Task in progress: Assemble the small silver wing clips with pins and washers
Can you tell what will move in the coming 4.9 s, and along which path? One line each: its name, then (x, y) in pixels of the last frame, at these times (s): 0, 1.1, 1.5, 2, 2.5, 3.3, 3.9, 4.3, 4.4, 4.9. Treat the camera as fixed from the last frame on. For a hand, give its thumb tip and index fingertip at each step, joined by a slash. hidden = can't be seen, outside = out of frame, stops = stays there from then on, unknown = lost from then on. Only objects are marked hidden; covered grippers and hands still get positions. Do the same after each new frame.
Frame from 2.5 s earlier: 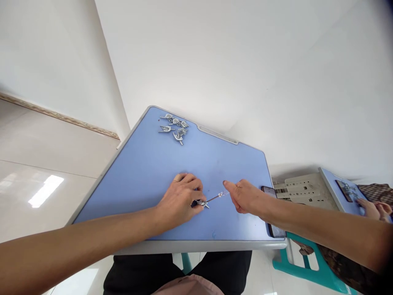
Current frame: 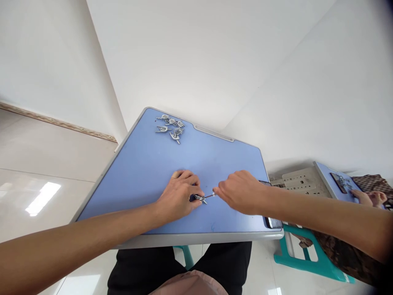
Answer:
small silver wing clip: (200, 198) (200, 198) (200, 198) (200, 198) (199, 190) stops
small clear-handled screwdriver: (216, 193) (216, 191) (216, 193) (216, 195) (230, 170) (232, 201) (224, 191) (222, 187) (222, 187) (216, 190)
left hand: (198, 198)/(204, 199) (199, 199)/(203, 199) (199, 199)/(203, 199) (198, 198)/(203, 197) (201, 199)/(195, 190) (200, 189)/(195, 185) (200, 186)/(203, 185) (199, 187)/(204, 186) stops
right hand: (221, 191)/(227, 197) (215, 191)/(219, 187) (216, 193)/(218, 188) (216, 196)/(219, 194) (234, 167)/(230, 175) (238, 203)/(229, 200) (228, 192)/(221, 195) (227, 189)/(223, 191) (226, 189)/(222, 191) (217, 191)/(219, 195)

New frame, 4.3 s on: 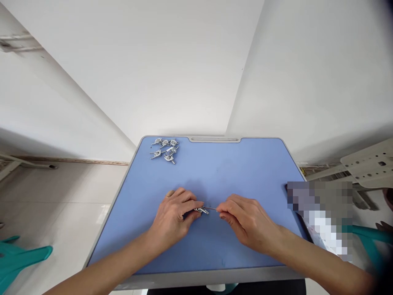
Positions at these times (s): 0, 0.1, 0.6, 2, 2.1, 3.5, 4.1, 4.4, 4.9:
small silver wing clip: (201, 210) (202, 210) (202, 211) (204, 216) (204, 217) (206, 218) stops
left hand: (199, 209)/(204, 207) (198, 209)/(205, 207) (197, 211)/(205, 209) (200, 216)/(206, 217) (200, 215)/(206, 217) (203, 217)/(208, 216) (202, 218)/(209, 218) (203, 220)/(207, 219) (203, 219)/(209, 215)
right hand: (224, 213)/(220, 215) (224, 212)/(220, 215) (214, 216)/(220, 219) (224, 217)/(221, 219) (226, 218)/(224, 224) (226, 214)/(224, 213) (228, 216)/(227, 217) (221, 223)/(217, 219) (212, 202)/(218, 203)

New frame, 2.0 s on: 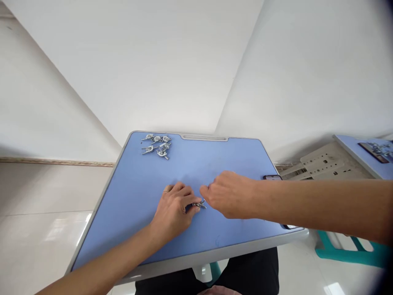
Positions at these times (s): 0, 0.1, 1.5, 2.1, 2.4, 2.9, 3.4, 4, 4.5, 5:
small clear-handled screwdriver: hidden hidden (209, 197) (212, 197) (211, 196) (210, 195) (206, 202) (210, 198) (213, 209) (215, 209)
left hand: (195, 205)/(201, 205) (195, 204)/(201, 205) (197, 205)/(202, 205) (197, 207)/(203, 206) (198, 208)/(202, 207) (198, 208)/(203, 204) (196, 207)/(197, 201) (198, 214)/(200, 206) (198, 212)/(202, 206) (200, 211)/(204, 207)
right hand: (219, 201)/(216, 203) (220, 201)/(219, 206) (220, 199)/(218, 199) (222, 200)/(221, 202) (217, 206)/(213, 204) (208, 190)/(212, 191) (206, 201)/(213, 196) (214, 195)/(218, 194) (212, 208)/(221, 212) (218, 210)/(221, 212)

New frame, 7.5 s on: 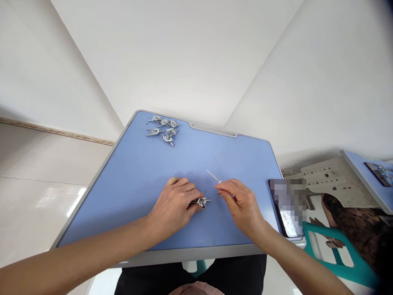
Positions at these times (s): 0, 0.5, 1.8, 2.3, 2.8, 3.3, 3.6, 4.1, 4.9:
small clear-handled screwdriver: (219, 181) (210, 189) (213, 180) (211, 181) (211, 180) (216, 179) (219, 179) (225, 179) (225, 179)
right hand: (221, 190)/(215, 190) (212, 194)/(212, 201) (225, 190)/(216, 179) (208, 199)/(205, 195) (207, 196)/(201, 200) (212, 193)/(209, 197) (209, 195)/(206, 201) (207, 195)/(206, 199) (210, 192)/(212, 200)

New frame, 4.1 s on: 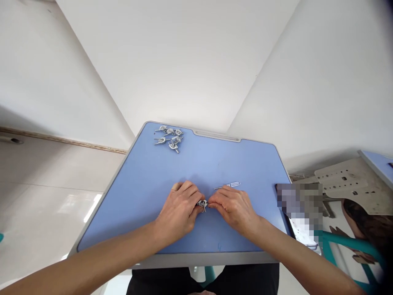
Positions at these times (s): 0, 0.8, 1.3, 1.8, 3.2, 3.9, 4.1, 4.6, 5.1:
tiny silver fastener: hidden hidden hidden hidden (243, 229) hidden hidden hidden (211, 204)
right hand: (210, 201)/(210, 204) (214, 198)/(216, 206) (209, 199)/(208, 206) (209, 197)/(210, 204) (239, 181)/(232, 176) (221, 254)/(221, 221) (226, 260)/(234, 216) (241, 240)/(236, 241) (213, 201)/(210, 199)

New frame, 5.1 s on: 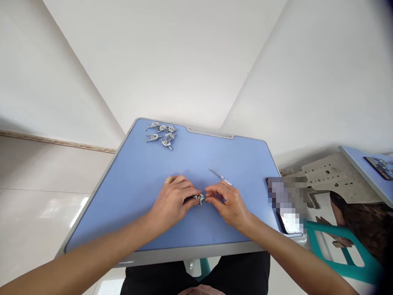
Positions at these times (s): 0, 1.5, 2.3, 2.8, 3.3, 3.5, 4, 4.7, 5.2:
small clear-handled screwdriver: (222, 178) (222, 178) (222, 197) (217, 193) (216, 195) (213, 196) (211, 189) (211, 190) (208, 193)
right hand: (207, 195)/(204, 193) (205, 192)/(205, 197) (234, 196)/(225, 195) (230, 195)/(222, 192) (228, 195)/(224, 199) (227, 200)/(227, 206) (217, 190)/(218, 192) (207, 182)/(211, 189) (208, 194)/(211, 192)

